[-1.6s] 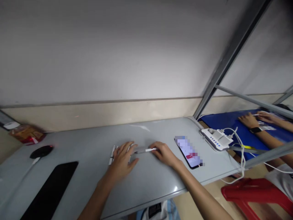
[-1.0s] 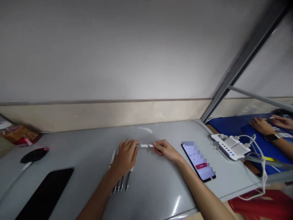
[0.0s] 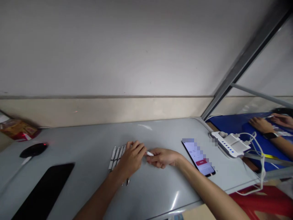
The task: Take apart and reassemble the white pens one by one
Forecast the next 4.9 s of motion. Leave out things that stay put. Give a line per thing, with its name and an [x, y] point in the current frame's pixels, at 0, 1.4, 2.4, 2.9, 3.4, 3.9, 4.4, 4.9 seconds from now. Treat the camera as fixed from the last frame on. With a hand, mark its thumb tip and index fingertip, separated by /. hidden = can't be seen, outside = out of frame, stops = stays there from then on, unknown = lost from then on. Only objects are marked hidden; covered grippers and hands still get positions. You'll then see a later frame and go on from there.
white pen with grey grip: [148, 153] [145, 148] [149, 142] [160, 140] [149, 144] [146, 147] [146, 145] [147, 145]
left hand: [142, 153]/[145, 157] [143, 149]/[145, 148] [140, 146]/[145, 144] [140, 145]/[143, 143] [141, 148]/[145, 146] [142, 149]/[144, 150] [139, 143]/[139, 150] [142, 147]/[142, 147]
right hand: [148, 161]/[154, 163] [149, 149]/[146, 147] [154, 143]/[152, 142] [161, 135]/[160, 133] [153, 146]/[149, 143] [148, 148]/[147, 147] stops

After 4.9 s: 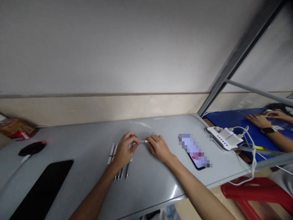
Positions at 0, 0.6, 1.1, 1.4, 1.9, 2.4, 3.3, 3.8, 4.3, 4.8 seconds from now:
white pen with grey grip: [145, 141] [143, 144] [143, 147] [145, 147] [159, 140] [159, 143] stops
white pen with grey grip: [128, 167] [128, 167] [128, 167] [128, 167] [128, 167] [128, 167] [131, 157] [133, 156] stops
left hand: [140, 142]/[139, 143] [140, 144]/[142, 144] [137, 149]/[141, 152] [138, 148]/[141, 151] [139, 147]/[139, 146] [131, 150]/[131, 149] [130, 147]/[131, 145] [136, 148]/[134, 143] [137, 148]/[135, 144] [137, 149]/[137, 146]
right hand: [147, 143]/[145, 142] [146, 145]/[144, 144] [144, 151]/[145, 150] [144, 150]/[144, 151] [160, 130]/[156, 130] stops

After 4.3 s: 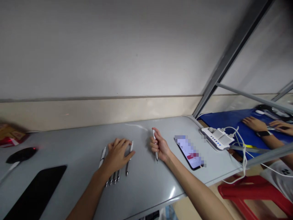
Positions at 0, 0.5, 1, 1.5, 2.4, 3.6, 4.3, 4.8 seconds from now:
white pen with grey grip: [155, 145] [155, 145] [153, 150] [158, 150] [155, 138] stops
white pen with grey grip: [130, 158] [129, 158] [129, 158] [129, 154] [140, 148] [139, 144] stops
left hand: [133, 151]/[132, 147] [133, 152]/[133, 149] [134, 151]/[134, 152] [132, 147]/[134, 144] [139, 150]/[140, 149] [130, 147]/[133, 151] [134, 147]/[136, 148] [134, 147]/[134, 150]
right hand: [155, 132]/[153, 130] [155, 132]/[152, 130] [149, 139]/[148, 138] [155, 139]/[152, 140] [144, 146]/[141, 143] [145, 147]/[143, 143] [146, 144]/[144, 144] [144, 147]/[142, 143]

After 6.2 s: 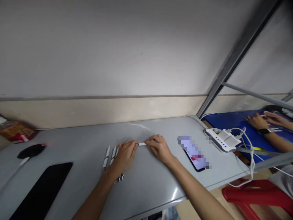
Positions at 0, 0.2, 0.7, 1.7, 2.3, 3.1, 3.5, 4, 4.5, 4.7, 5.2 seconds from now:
white pen with grey grip: [141, 144] [142, 144] [142, 144] [142, 143] [141, 146] [165, 142] [165, 142] [166, 142] [168, 141] [169, 148] [168, 151]
white pen with grey grip: [123, 176] [123, 176] [123, 176] [123, 176] [123, 176] [123, 176] [125, 159] [126, 158] stops
left hand: [137, 145]/[139, 148] [137, 145]/[139, 147] [138, 145]/[139, 146] [138, 145]/[139, 146] [133, 146]/[136, 151] [126, 148]/[128, 146] [131, 149]/[131, 145] [131, 149]/[132, 147] [130, 149]/[132, 147] [131, 150]/[134, 146] [131, 151]/[135, 148]
right hand: [149, 145]/[144, 142] [148, 144]/[146, 144] [150, 143]/[150, 146] [150, 145]/[150, 146] [149, 145]/[152, 153] [165, 130]/[164, 126] [165, 130]/[163, 126] [165, 129]/[163, 127] [165, 131]/[163, 129] [164, 136]/[164, 135] [164, 137]/[163, 139]

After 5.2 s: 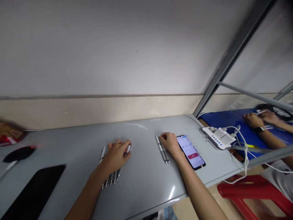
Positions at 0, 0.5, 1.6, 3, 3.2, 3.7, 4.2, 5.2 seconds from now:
white pen with grey grip: [124, 159] [127, 161] [140, 145] [141, 146] [142, 148] [143, 147] [145, 143] [142, 148]
left hand: [128, 152]/[131, 148] [131, 152]/[134, 147] [135, 147]/[137, 147] [136, 147]/[137, 146] [136, 147]/[135, 150] [138, 149]/[138, 149] [135, 146]/[140, 143] [139, 149]/[140, 149]
right hand: [161, 137]/[160, 138] [160, 137]/[159, 139] [150, 140]/[151, 150] [147, 146]/[145, 145] [149, 146]/[147, 146] [149, 146]/[146, 146] [156, 141]/[151, 139] [148, 147]/[144, 148]

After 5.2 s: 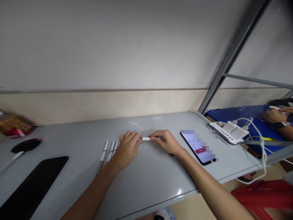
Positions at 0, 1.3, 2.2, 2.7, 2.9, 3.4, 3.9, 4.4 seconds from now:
white pen with grey grip: [145, 139] [147, 138] [162, 130] [167, 130] [167, 131] [166, 131] [162, 140] [162, 143]
left hand: [141, 141]/[143, 142] [140, 139]/[141, 142] [144, 142]/[145, 141] [129, 132]/[129, 133] [125, 132]/[124, 134] [123, 140]/[123, 138] [125, 144]/[125, 140] [128, 144]/[127, 142]
right hand: [151, 139]/[147, 140] [152, 137]/[149, 140] [163, 123]/[160, 124] [166, 122]/[163, 115] [167, 121]/[164, 114] [164, 122]/[163, 117] [157, 130]/[157, 128] [156, 139]/[158, 130]

